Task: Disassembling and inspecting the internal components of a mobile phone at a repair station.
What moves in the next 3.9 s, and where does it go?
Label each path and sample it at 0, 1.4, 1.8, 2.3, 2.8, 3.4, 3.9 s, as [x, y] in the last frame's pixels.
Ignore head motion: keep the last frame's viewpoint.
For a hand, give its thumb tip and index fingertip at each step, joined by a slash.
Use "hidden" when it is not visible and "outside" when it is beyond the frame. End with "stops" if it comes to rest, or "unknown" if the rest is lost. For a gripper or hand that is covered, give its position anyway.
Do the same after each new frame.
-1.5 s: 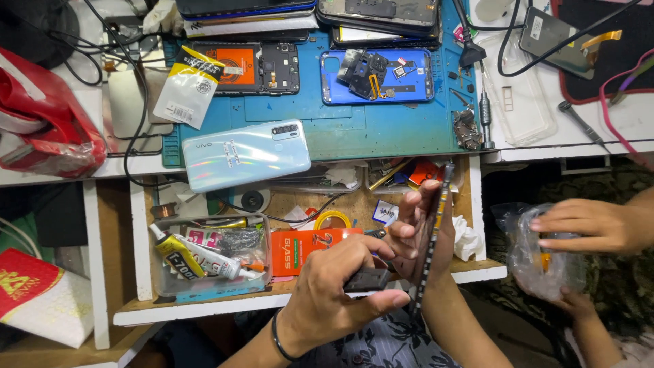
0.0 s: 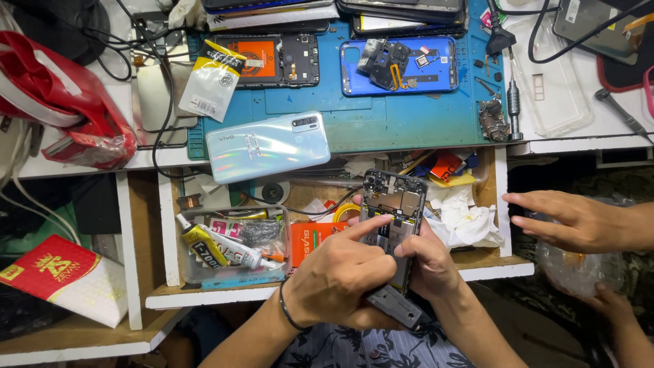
opened smartphone with exposed battery and board: [392, 233] [392, 246] [417, 247] [415, 250] [417, 259] [408, 257] [403, 253]
black-handled metal pry tool: [391, 304] [313, 325] [364, 320] [391, 338] [364, 335] [329, 203] [328, 200]
left hand: [405, 310]/[371, 288] [349, 326]/[333, 303] [409, 328]/[361, 304] [426, 341]/[389, 308] [384, 324]/[351, 300] [383, 232]/[386, 238] [381, 233]/[380, 243]
right hand: [396, 253]/[366, 205] [407, 248]/[362, 212] [425, 236]/[395, 219] [420, 239]/[399, 186] [424, 238]/[397, 185] [420, 241]/[359, 195] [415, 242]/[358, 190]

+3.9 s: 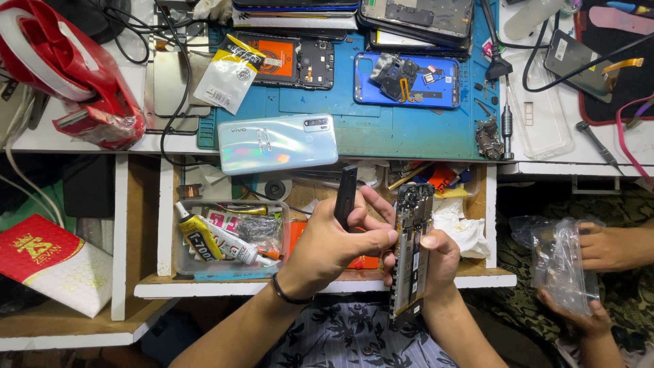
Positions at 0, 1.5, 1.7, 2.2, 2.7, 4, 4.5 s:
opened smartphone with exposed battery and board: [411, 254] [417, 249] [418, 250] [410, 242] [399, 272] [415, 282] [414, 280]
black-handled metal pry tool: [345, 197] [352, 204] [355, 201] [329, 205] [308, 247] [334, 252] [308, 218]
left hand: [395, 232]/[393, 242] [399, 240]/[361, 232] [404, 242]/[367, 230] [384, 234]/[347, 227] [333, 246]/[332, 259] [357, 242]/[368, 231] [331, 221]/[325, 201]
right hand: [423, 244]/[367, 193] [432, 239]/[368, 195] [432, 239]/[369, 193] [418, 239]/[384, 183] [432, 223]/[379, 204] [448, 224]/[386, 201] [451, 221]/[384, 199]

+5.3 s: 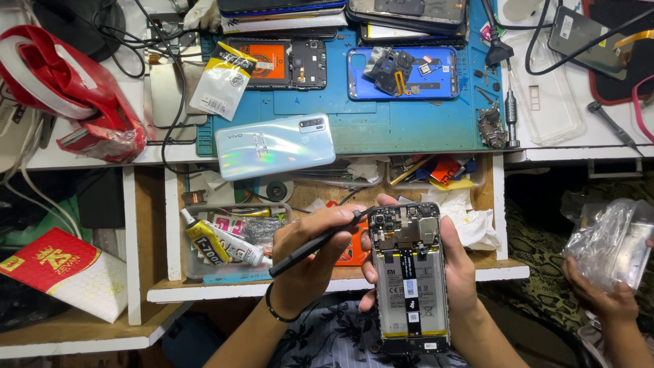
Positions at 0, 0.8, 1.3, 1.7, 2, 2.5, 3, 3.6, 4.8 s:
black-handled metal pry tool: [317, 242] [328, 282] [318, 249] [321, 258] [311, 241] [308, 245] [311, 270] [315, 276] [287, 244]
left hand: [343, 237]/[348, 218] [356, 260]/[365, 241] [354, 239]/[359, 226] [350, 239]/[361, 227] [344, 234]/[350, 221] [345, 237]/[349, 221] [347, 246]/[350, 233] [354, 250]/[356, 237] [301, 235]/[310, 216]
right hand: [445, 217]/[381, 197] [442, 224]/[376, 204] [442, 223]/[374, 206] [435, 222]/[371, 206] [433, 221]/[367, 209] [431, 218]/[365, 206] [431, 216]/[367, 205] [435, 221]/[365, 209] [441, 213]/[376, 195]

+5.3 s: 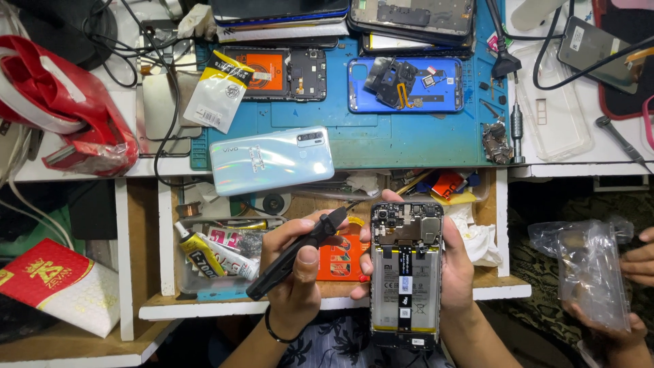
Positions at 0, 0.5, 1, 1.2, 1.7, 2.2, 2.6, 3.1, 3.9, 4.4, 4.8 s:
opened smartphone with exposed battery and board: [406, 275] [406, 150] [409, 153] [409, 153] [409, 148] [408, 148] [411, 149] [414, 149] [402, 160] [393, 169] [389, 169]
black-handled metal pry tool: [294, 256] [335, 147] [351, 154] [354, 155] [417, 189] [410, 184] [400, 186] [392, 178] [340, 148] [336, 165] [339, 170]
left hand: [309, 253]/[309, 227] [345, 156]/[336, 126] [358, 163]/[349, 132] [361, 163]/[354, 132] [418, 199]/[440, 200] [416, 186]/[435, 183] [410, 184]/[427, 181] [402, 177]/[419, 171] [348, 142]/[354, 123] [359, 136]/[367, 123] [362, 142]/[369, 126]
right hand: [444, 216]/[385, 191] [453, 105]/[401, 80] [450, 115]/[398, 96] [449, 113]/[395, 96] [447, 111]/[394, 95] [448, 111]/[396, 95] [454, 112]/[404, 94] [457, 114]/[408, 93] [444, 119]/[397, 95] [434, 133]/[392, 103] [429, 138]/[389, 104]

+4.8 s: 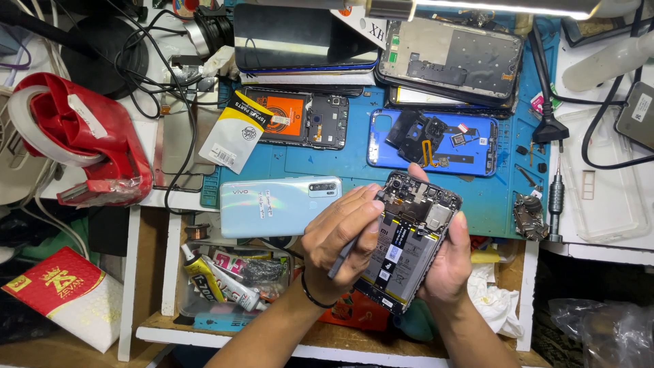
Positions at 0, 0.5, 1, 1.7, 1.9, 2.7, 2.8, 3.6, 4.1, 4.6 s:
opened smartphone with exposed battery and board: [405, 241] [399, 246] [400, 245] [405, 278] [400, 293] [398, 297] [396, 292] [395, 283] stops
black-handled metal pry tool: [346, 252] [340, 239] [333, 230] [301, 213] [313, 204] [305, 203] [296, 205] [290, 293] [308, 258] [311, 260]
left hand: [375, 226]/[386, 206] [364, 217]/[372, 204] [356, 213]/[362, 197] [339, 205]/[323, 218] [362, 222]/[323, 228] [356, 224]/[312, 228] [340, 213]/[323, 204] [339, 295]/[342, 252] [346, 258]/[352, 227] [351, 259]/[358, 229]
right hand: [454, 218]/[414, 168] [449, 225]/[408, 176] [451, 209]/[401, 170] [429, 213]/[377, 178] [409, 226]/[359, 193] [409, 238]/[332, 276] [414, 240]/[344, 234] [403, 281]/[357, 231] [403, 274]/[344, 264] [401, 275]/[345, 263]

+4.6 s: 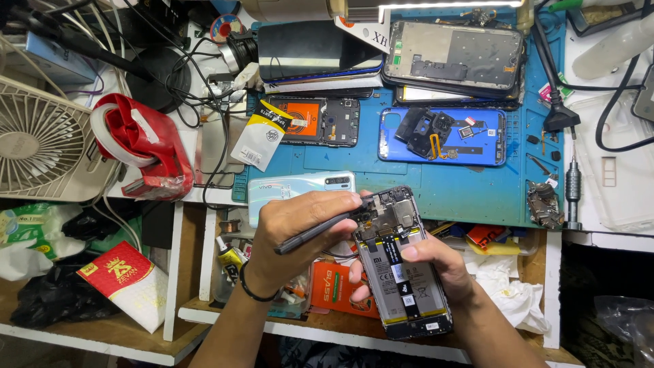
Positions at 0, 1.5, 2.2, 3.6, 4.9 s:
opened smartphone with exposed battery and board: [401, 262] [399, 269] [398, 272] [404, 276] [412, 291]
black-handled metal pry tool: [317, 231] [303, 227] [300, 217] [301, 214] [311, 235]
left hand: [352, 230]/[358, 205] [342, 220]/[348, 206] [341, 214]/[348, 206] [340, 212]/[349, 210] [353, 231]/[360, 225]
right hand: [404, 252]/[354, 245] [402, 259]/[352, 248] [402, 261]/[345, 248] [411, 257]/[353, 260] [421, 216]/[362, 197]

